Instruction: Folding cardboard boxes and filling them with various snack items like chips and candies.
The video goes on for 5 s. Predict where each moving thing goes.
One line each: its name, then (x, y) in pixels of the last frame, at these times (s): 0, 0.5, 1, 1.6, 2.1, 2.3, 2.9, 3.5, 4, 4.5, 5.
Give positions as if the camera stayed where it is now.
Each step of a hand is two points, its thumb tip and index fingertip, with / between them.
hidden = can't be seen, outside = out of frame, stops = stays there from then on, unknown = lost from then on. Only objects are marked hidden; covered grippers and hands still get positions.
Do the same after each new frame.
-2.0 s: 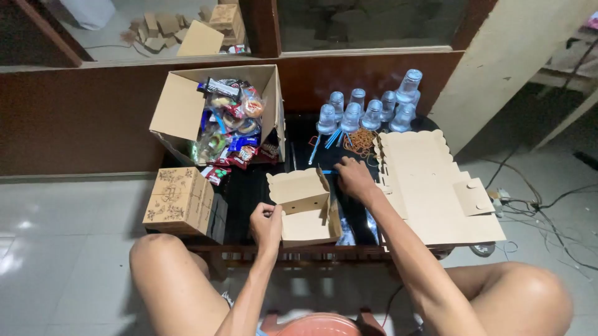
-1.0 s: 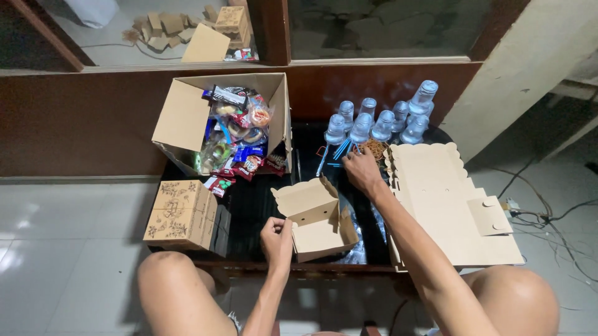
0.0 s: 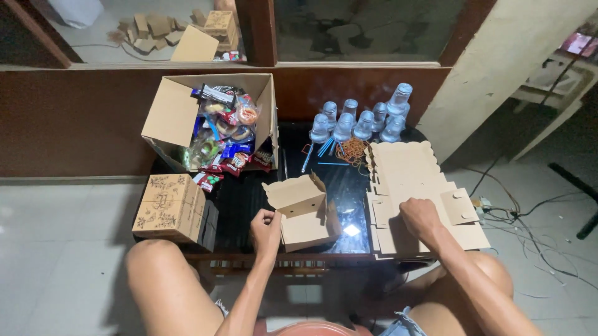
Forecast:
small scalloped cardboard box: (301, 212) (301, 208) (304, 208) (303, 209) (305, 209) (306, 208) (311, 209) (300, 213) (293, 210) (290, 213) (290, 217)
left hand: (279, 216)/(279, 218) (281, 218)/(281, 221) (284, 218)/(284, 220) (285, 217)/(285, 219) (287, 216)/(286, 218) (287, 215)/(286, 216) (286, 209)/(284, 207) (318, 223)/(318, 210) (315, 220)/(317, 216) (314, 218)/(316, 216) (314, 223)/(314, 224)
right hand: (412, 215)/(412, 217) (411, 218)/(408, 216) (361, 206)/(363, 194) (319, 224)/(332, 231) (317, 226)/(319, 220) (311, 227)/(313, 221) (329, 217)/(342, 206) (321, 223)/(324, 222) (313, 225)/(314, 222) (314, 225)/(320, 217) (317, 222)/(327, 217)

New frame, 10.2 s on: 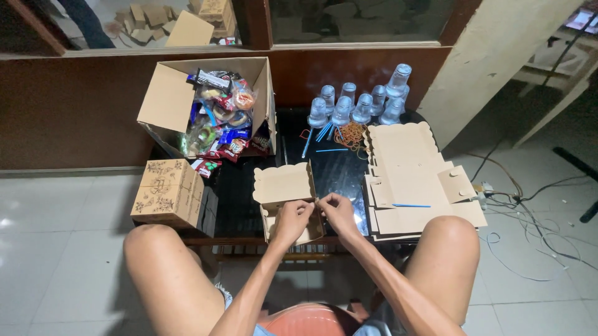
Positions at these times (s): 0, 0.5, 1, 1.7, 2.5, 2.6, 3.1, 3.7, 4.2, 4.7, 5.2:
small scalloped cardboard box: (287, 201) (284, 201) (283, 202) (286, 202) (302, 197) (302, 197) (303, 196) (303, 196) (305, 198) stops
left hand: (310, 205)/(313, 209) (310, 205)/(313, 211) (309, 206)/(313, 209) (308, 211)/(313, 211) (292, 191)/(289, 190) (287, 192)/(277, 192) (278, 204)/(277, 214) (279, 206)/(277, 214) (289, 212)/(278, 220) (283, 220)/(277, 223) (294, 217)/(280, 223)
right hand: (317, 203)/(317, 206) (315, 201)/(314, 205) (317, 201)/(314, 206) (315, 202)/(319, 210) (328, 198)/(334, 202) (328, 198)/(333, 204) (329, 201)/(333, 208) (328, 201)/(334, 208) (330, 201)/(336, 207) (334, 210)/(345, 215) (336, 216)/(346, 211)

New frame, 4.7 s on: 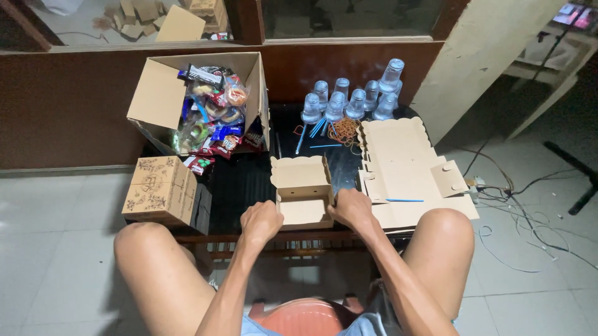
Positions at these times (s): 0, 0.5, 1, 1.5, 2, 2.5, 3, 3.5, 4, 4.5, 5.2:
left hand: (277, 217)/(271, 220) (288, 214)/(275, 219) (290, 204)/(273, 203) (284, 192)/(269, 181) (286, 192)/(270, 184) (283, 195)/(270, 183) (284, 197)/(279, 187) (283, 197)/(280, 188) (284, 197)/(281, 189) (290, 195)/(278, 187) (291, 183)/(277, 176)
right hand: (328, 206)/(340, 211) (330, 213)/(340, 207) (317, 195)/(330, 201) (292, 218)/(295, 207) (293, 219)/(295, 207) (296, 213)/(297, 204) (298, 213)/(300, 205) (297, 218)/(301, 210) stops

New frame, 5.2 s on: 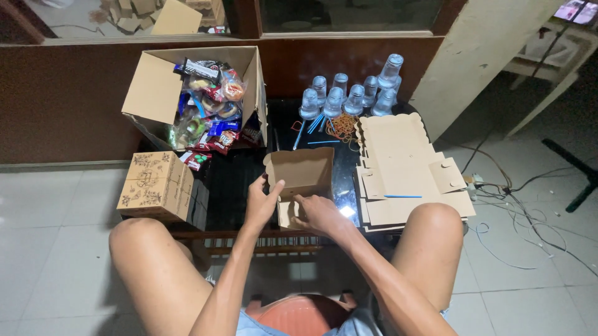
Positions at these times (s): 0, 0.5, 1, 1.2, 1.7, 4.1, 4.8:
small scalloped cardboard box: (301, 186) (303, 190) (304, 190) (307, 189) (328, 194) (337, 190) (339, 190)
left hand: (290, 180)/(276, 172) (278, 178)/(279, 169) (281, 182)/(283, 170) (281, 184)/(284, 172) (292, 199)/(303, 186) outside (279, 192)/(269, 167)
right hand: (296, 219)/(298, 205) (295, 219)/(300, 207) (295, 218)/(302, 209) (290, 209)/(294, 203) (288, 202)/(285, 177) (295, 191)/(296, 183) (295, 191)/(297, 183)

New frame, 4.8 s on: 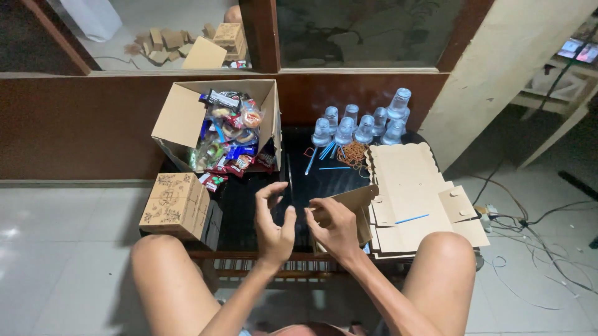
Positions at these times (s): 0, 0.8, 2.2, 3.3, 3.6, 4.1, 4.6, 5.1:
small scalloped cardboard box: (348, 211) (339, 213) (333, 214) stops
left hand: (290, 210)/(281, 187) (302, 218)/(310, 214) (300, 213)/(300, 208) stops
right hand: (305, 211)/(307, 203) (301, 214)/(301, 211) (310, 212)/(307, 208) (310, 206)/(304, 203) (308, 211)/(305, 208) (303, 214)/(300, 211) stops

